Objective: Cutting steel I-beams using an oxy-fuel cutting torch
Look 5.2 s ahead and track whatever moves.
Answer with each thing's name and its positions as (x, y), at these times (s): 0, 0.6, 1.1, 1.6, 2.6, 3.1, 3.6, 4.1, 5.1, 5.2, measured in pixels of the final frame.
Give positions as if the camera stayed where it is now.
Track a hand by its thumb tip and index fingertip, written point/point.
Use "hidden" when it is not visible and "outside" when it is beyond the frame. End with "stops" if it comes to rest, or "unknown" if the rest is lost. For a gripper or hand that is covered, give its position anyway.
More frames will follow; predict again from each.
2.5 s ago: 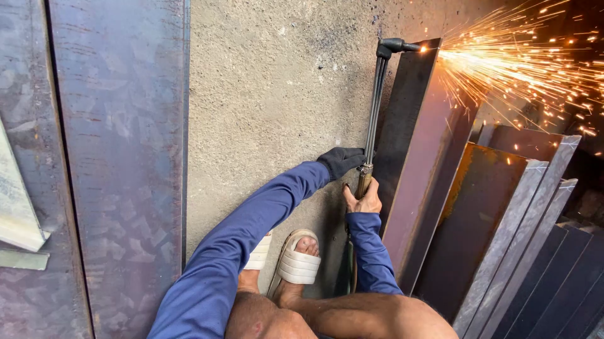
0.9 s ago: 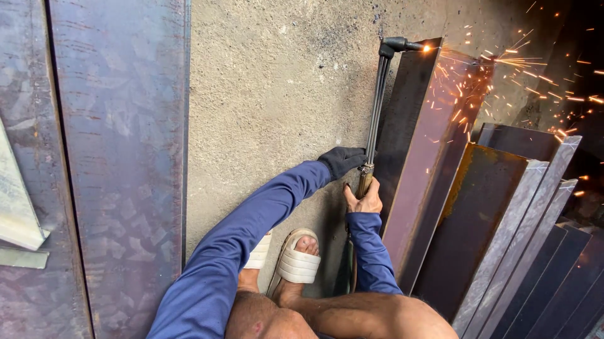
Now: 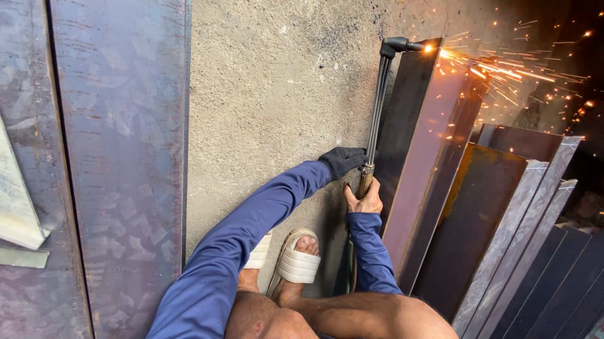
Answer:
left hand: (364, 157)/(367, 153) (363, 157)/(368, 153) (363, 158)/(368, 154) (365, 159)/(368, 154) (365, 158)/(369, 154) (365, 157)/(369, 154) (367, 157)/(371, 153) (367, 158)/(370, 154) (383, 168)/(394, 171) (382, 167)/(394, 169)
right hand: (346, 186)/(369, 178) (347, 186)/(369, 178) (346, 185)/(370, 177) (347, 185)/(369, 178) (348, 185)/(370, 178) (348, 184)/(370, 178) (349, 184)/(371, 178) (346, 184)/(372, 175) (359, 219)/(386, 196) (360, 217)/(387, 192)

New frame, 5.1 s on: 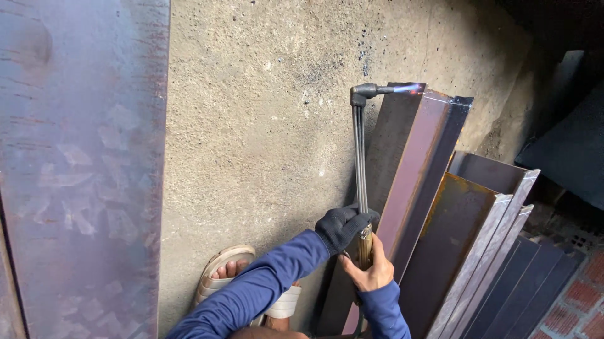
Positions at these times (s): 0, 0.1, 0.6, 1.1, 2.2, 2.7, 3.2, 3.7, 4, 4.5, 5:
oxy-fuel cutting torch: (362, 184) (361, 181) (367, 179) (369, 177) stops
left hand: (368, 215)/(377, 214) (366, 212)/(377, 212) (361, 202)/(369, 214) (364, 199)/(376, 203) (361, 206)/(370, 201) (376, 199)/(383, 204) (366, 217)/(375, 201) (365, 213)/(373, 197) (371, 216)/(378, 197) (369, 214)/(378, 198) (361, 213)/(369, 199)
right hand: (343, 259)/(368, 233) (343, 255)/(369, 229) (343, 245)/(372, 223) (344, 241)/(372, 223) (341, 238)/(370, 220) stops

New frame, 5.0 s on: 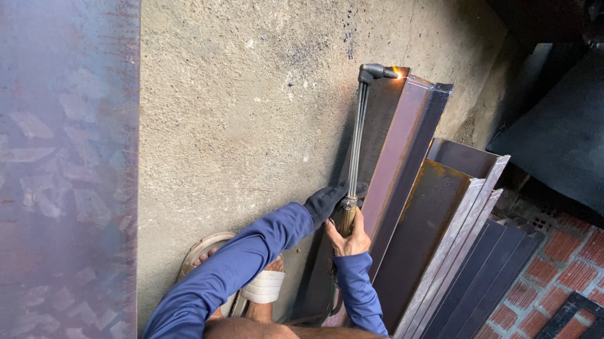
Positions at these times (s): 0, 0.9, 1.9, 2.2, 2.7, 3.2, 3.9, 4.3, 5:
left hand: (346, 199)/(354, 185) (359, 186)/(369, 183) (347, 189)/(355, 185) (348, 192)/(355, 188) (349, 185)/(355, 191) (352, 196)/(362, 185) (345, 195)/(354, 184) (345, 196)/(354, 185) (351, 195)/(362, 185)

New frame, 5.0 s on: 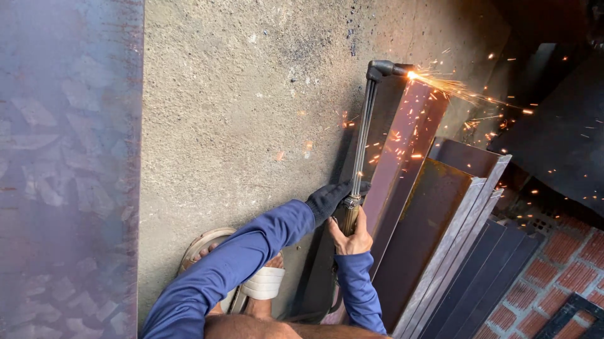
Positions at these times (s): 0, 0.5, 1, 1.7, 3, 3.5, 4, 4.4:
oxy-fuel cutting torch: (360, 158) (359, 158) (434, 189) (462, 209) outside (521, 229) (446, 194) (434, 188)
left hand: (352, 193)/(363, 183) (360, 178)/(371, 183) (374, 220)/(388, 219) (373, 218)/(381, 218) outside (556, 239)/(533, 252) (464, 198)/(443, 205) (445, 199)/(423, 194)
right hand: (330, 219)/(355, 204) (330, 219)/(355, 204) (373, 247)/(393, 236) (417, 266)/(427, 240) outside (499, 308)/(480, 260) (440, 244)/(428, 221) (427, 221)/(424, 202)

